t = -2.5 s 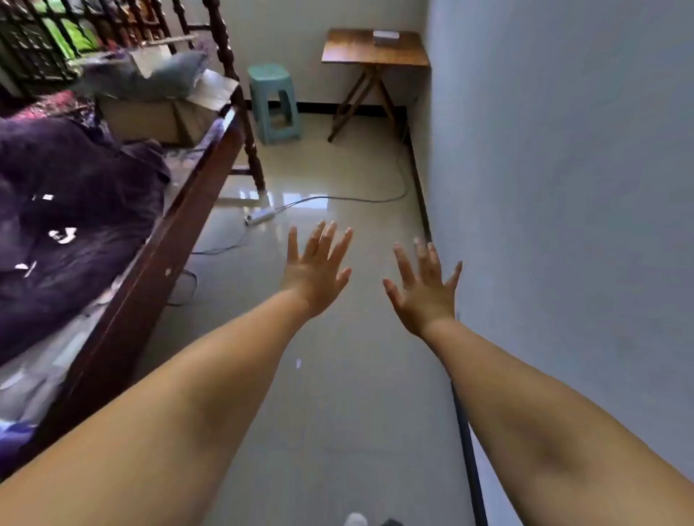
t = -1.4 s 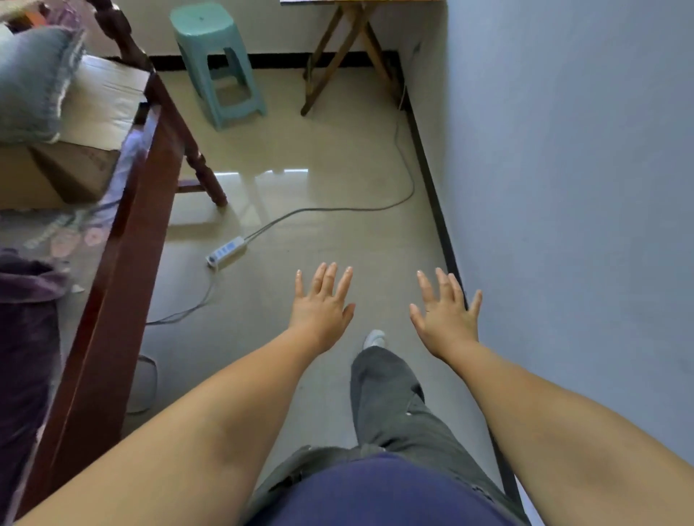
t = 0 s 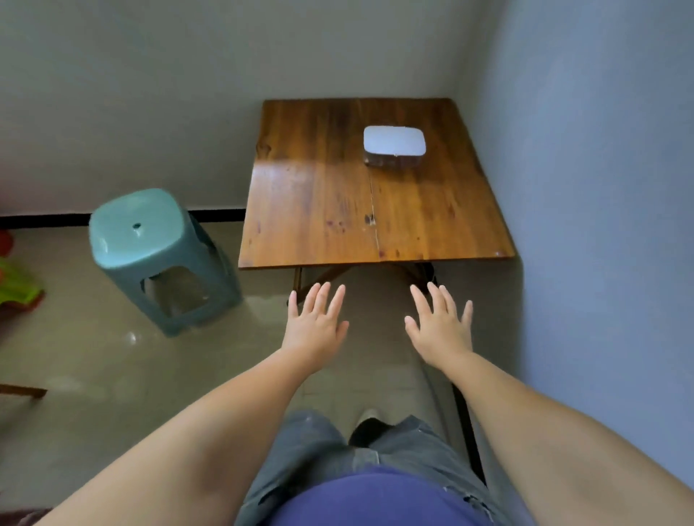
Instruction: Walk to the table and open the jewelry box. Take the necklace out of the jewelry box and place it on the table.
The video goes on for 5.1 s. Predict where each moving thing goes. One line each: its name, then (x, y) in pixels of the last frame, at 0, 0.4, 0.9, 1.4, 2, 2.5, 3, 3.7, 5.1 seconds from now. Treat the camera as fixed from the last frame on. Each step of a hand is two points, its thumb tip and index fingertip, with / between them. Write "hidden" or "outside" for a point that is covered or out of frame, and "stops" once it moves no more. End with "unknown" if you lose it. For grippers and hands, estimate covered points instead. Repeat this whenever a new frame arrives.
clear jewelry box with white lid: (394, 145) (394, 145) (395, 154) (397, 147) (396, 141) (398, 137) (395, 127) stops
silver necklace with round pendant: hidden hidden hidden (374, 142) (374, 142) (375, 140) (360, 87) (302, 194) (309, 167)
gold necklace with red pendant: hidden hidden hidden (390, 142) (390, 142) (390, 142) (390, 142) (390, 142) (373, 100)
left hand: (345, 317)/(339, 282) (366, 198)/(360, 175) (368, 133)/(371, 141) (371, 154)/(366, 146) (368, 157)/(365, 148) (370, 155)/(365, 147) (358, 112)/(362, 122) (309, 183)/(303, 184) (377, 119)/(379, 123)
right hand: (410, 314)/(415, 284) (398, 198)/(405, 179) (397, 167)/(393, 144) (409, 107)/(409, 99) (384, 123)/(381, 123) (373, 137)/(375, 140) (367, 85)/(365, 82) (303, 220)/(303, 221) (373, 93)/(370, 94)

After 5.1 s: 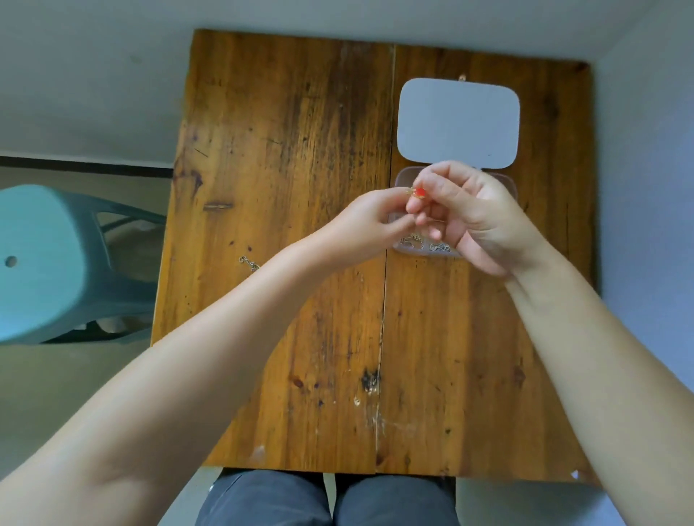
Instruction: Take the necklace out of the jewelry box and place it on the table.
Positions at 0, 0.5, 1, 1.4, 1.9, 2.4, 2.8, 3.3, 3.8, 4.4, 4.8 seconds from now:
gold necklace with red pendant: (419, 193) (308, 316) (313, 345) stops
thin necklace with white flower pendant: (480, 207) (480, 207) (480, 207) (478, 205) (508, 195) (369, 263) (313, 303) (351, 301) (349, 314) (358, 333) (358, 333)
left hand: (421, 215)/(423, 224) (326, 273)/(305, 274) (378, 262)/(385, 237) (405, 247)/(399, 243) (449, 226)/(453, 185) (349, 273)/(366, 296) (321, 284)/(353, 283) (346, 223)/(361, 239) (362, 245)/(363, 252) (402, 242)/(402, 212) (397, 243)/(400, 209)
right hand: (422, 180)/(413, 184) (309, 354)/(309, 356) (421, 264)/(412, 267) (490, 216)/(485, 216) (512, 179)/(498, 188) (433, 256)/(430, 234) (313, 300)/(317, 294) (372, 360)/(372, 355) (351, 384)/(350, 369) (417, 234)/(403, 221) (405, 242)/(395, 237)

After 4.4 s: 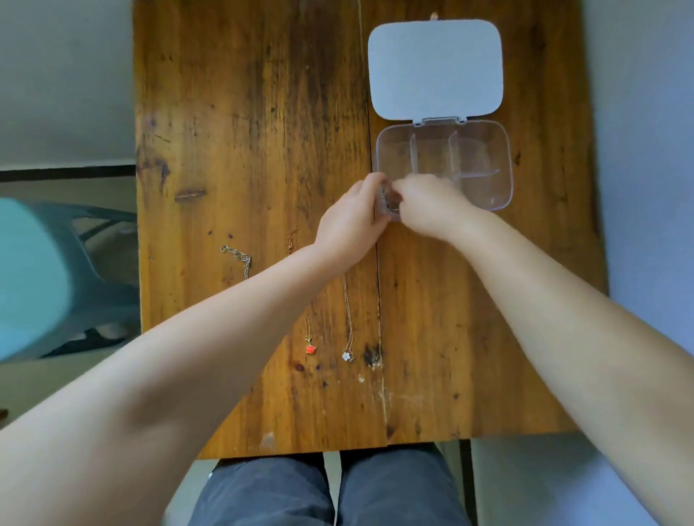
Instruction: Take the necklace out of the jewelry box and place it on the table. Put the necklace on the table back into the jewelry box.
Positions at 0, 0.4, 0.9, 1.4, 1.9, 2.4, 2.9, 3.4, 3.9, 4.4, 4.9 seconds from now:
silver necklace with round pendant: (245, 266) (245, 266) (245, 266) (245, 266) (245, 266) (245, 266) (245, 266) (245, 266) (245, 266) (245, 266) (247, 321)
silver necklace with round white pendant: (391, 201) (390, 209) (440, 251) (404, 309) stops
silver necklace with butterfly pendant: (433, 207) (433, 207) (433, 207) (433, 207) (428, 208) (441, 209) (484, 198) (522, 277) (487, 323) (465, 298) (465, 298)
left hand: (388, 209)/(385, 176) (382, 211)/(382, 173) (417, 213)/(399, 243) (410, 256)/(400, 242) (391, 212)/(386, 211) (390, 211)/(388, 211) (464, 204)/(466, 176) (461, 216)/(469, 243) (470, 248)/(476, 254) (287, 295)/(295, 293) (250, 354)/(245, 354)
right hand: (403, 198)/(388, 187) (391, 209)/(381, 205) (463, 270)/(458, 264) (416, 338)/(418, 332) (432, 203)/(434, 196) (441, 208)/(439, 212) (480, 184)/(469, 191) (546, 271)/(539, 265) (480, 362)/(479, 361) (418, 268)/(403, 272) (247, 303)/(239, 298)

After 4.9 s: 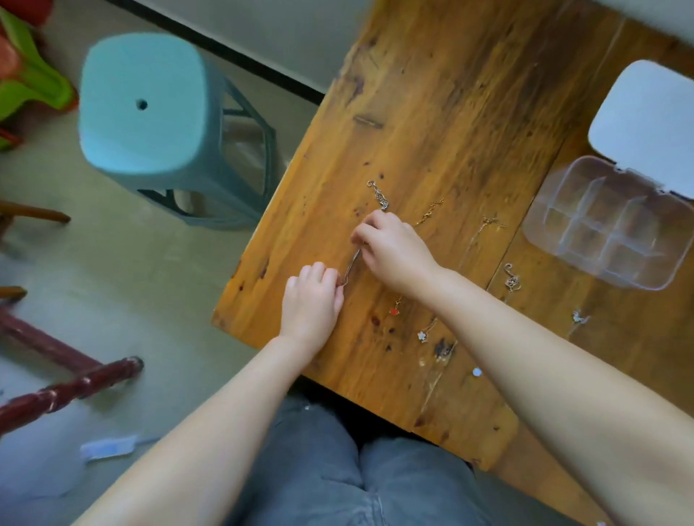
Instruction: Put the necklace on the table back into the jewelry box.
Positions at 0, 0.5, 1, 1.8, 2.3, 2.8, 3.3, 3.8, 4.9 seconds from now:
silver necklace with round pendant: (356, 257) (451, 190) (584, 187) (568, 189) stops
gold necklace with red pendant: (423, 219) (423, 219) (423, 219) (396, 261) (593, 198) (601, 217) stops
silver necklace with round white pendant: (506, 290) (506, 290) (506, 290) (506, 290) (506, 290) (506, 290) (501, 324) (583, 231) (541, 225)
silver necklace with butterfly pendant: (576, 323) (576, 323) (576, 323) (576, 323) (576, 323) (576, 323) (576, 323) hidden (585, 370)
left hand: (340, 286)/(334, 284) (415, 181)/(414, 186) (584, 183)/(579, 178) (397, 297)/(396, 294) (562, 175)/(558, 186) (613, 215)/(603, 220) (522, 280)/(515, 278) (590, 203)/(588, 208) (642, 319)/(640, 319)
right hand: (367, 242)/(359, 234) (492, 198)/(486, 219) (602, 185)/(577, 178) (405, 299)/(390, 276) (669, 210)/(660, 225) (643, 231)/(638, 216) (475, 368)/(477, 366) (594, 238)/(594, 238) (594, 336)/(604, 318)

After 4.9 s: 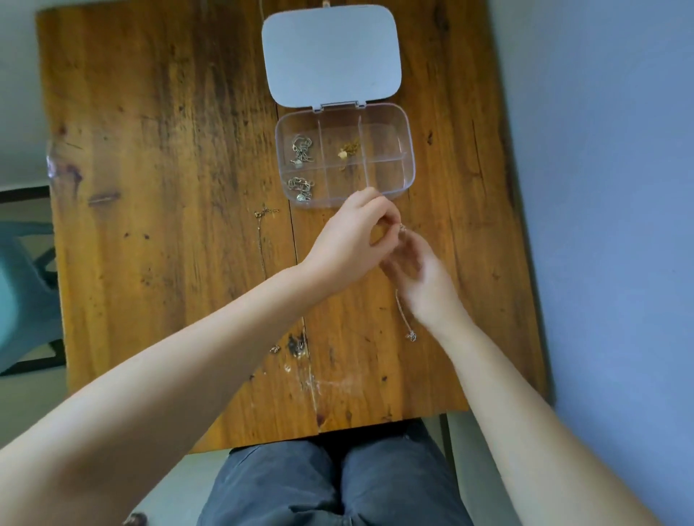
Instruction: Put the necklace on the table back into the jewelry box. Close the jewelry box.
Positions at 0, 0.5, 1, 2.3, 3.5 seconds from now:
thin necklace with white flower pendant: (262, 260) (262, 260) (262, 260) (466, 269) (457, 266)
silver necklace with butterfly pendant: (399, 287) (361, 158) (346, 188) stops
left hand: (392, 223)/(391, 224) (313, 156)/(317, 162) (237, 215)/(250, 199) (464, 196)/(473, 203) (269, 67)/(273, 46)
right hand: (378, 259)/(381, 237) (411, 127)/(396, 133) (326, 266)/(314, 266) (465, 320)/(463, 317) (404, 43)/(398, 39)

